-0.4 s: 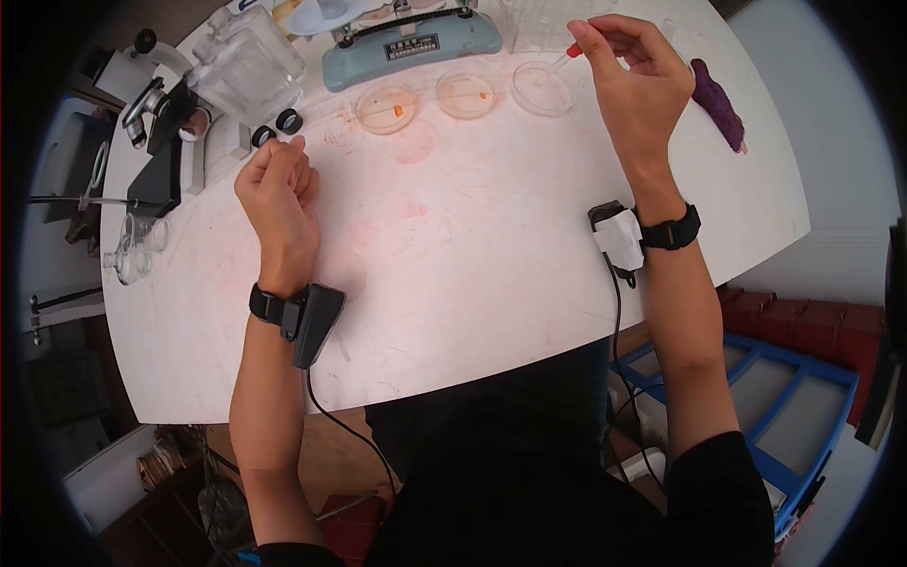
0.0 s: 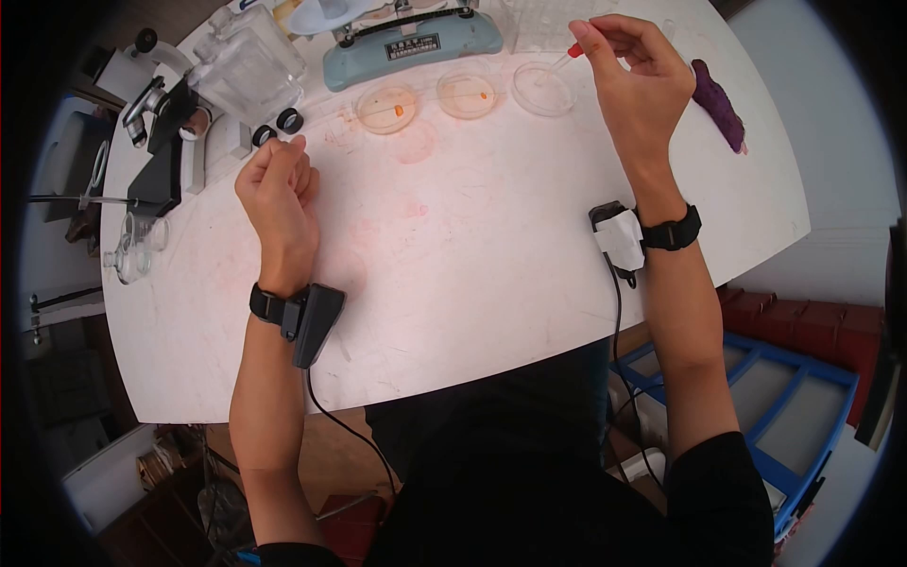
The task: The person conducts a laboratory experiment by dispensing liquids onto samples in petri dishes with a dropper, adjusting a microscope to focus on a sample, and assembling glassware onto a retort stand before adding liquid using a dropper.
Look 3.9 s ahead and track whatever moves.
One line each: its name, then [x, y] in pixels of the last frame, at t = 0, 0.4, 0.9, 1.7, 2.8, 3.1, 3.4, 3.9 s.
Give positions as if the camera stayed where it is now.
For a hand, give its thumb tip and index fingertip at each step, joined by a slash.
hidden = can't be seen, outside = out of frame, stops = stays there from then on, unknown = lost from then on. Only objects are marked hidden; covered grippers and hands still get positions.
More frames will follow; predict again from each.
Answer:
glass dropper with red bulb: hidden [564, 59] [564, 58] [620, 47] [697, 107] [698, 109] [695, 108] [687, 109]

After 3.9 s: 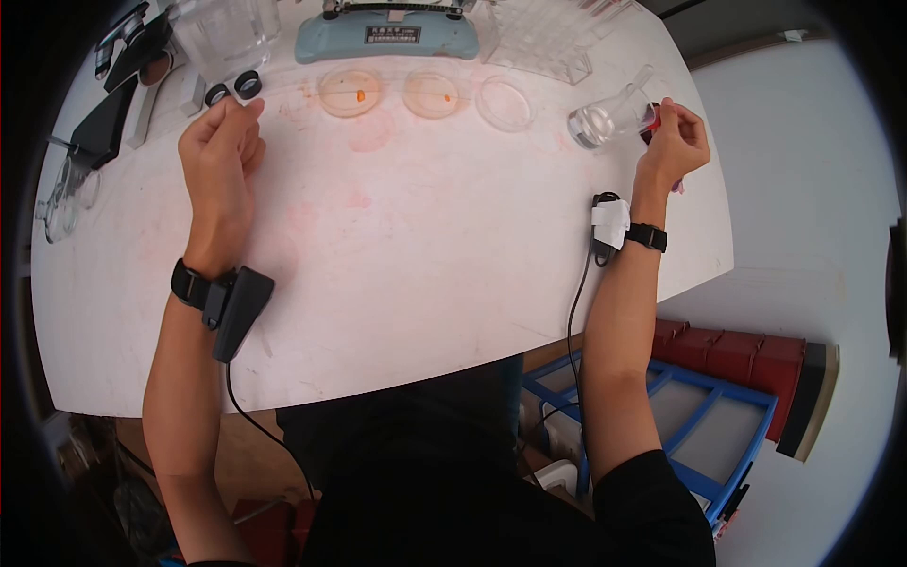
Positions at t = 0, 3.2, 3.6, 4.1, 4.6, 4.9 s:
glass dropper with red bulb: [636, 133] [615, 144] [614, 144] [614, 143] [617, 142] [633, 132]
right hand: [666, 100]/[668, 105] [642, 106]/[642, 109] [640, 106]/[639, 109] [638, 105]/[639, 109] [643, 104]/[643, 106] [660, 102]/[661, 102]

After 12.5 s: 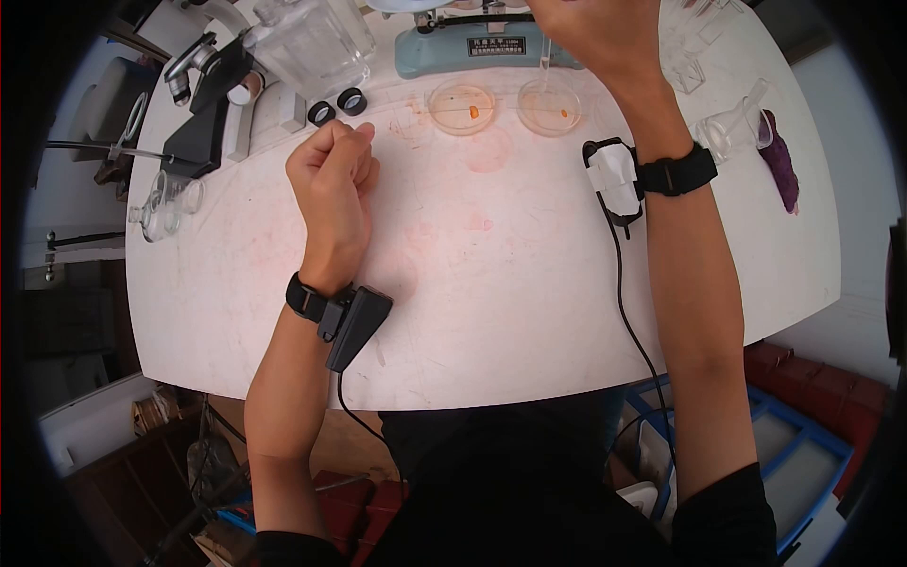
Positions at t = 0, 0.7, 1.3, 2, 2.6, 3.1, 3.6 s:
glass dropper with red bulb: [546, 51] [546, 37] [464, 45] [457, 52] stops

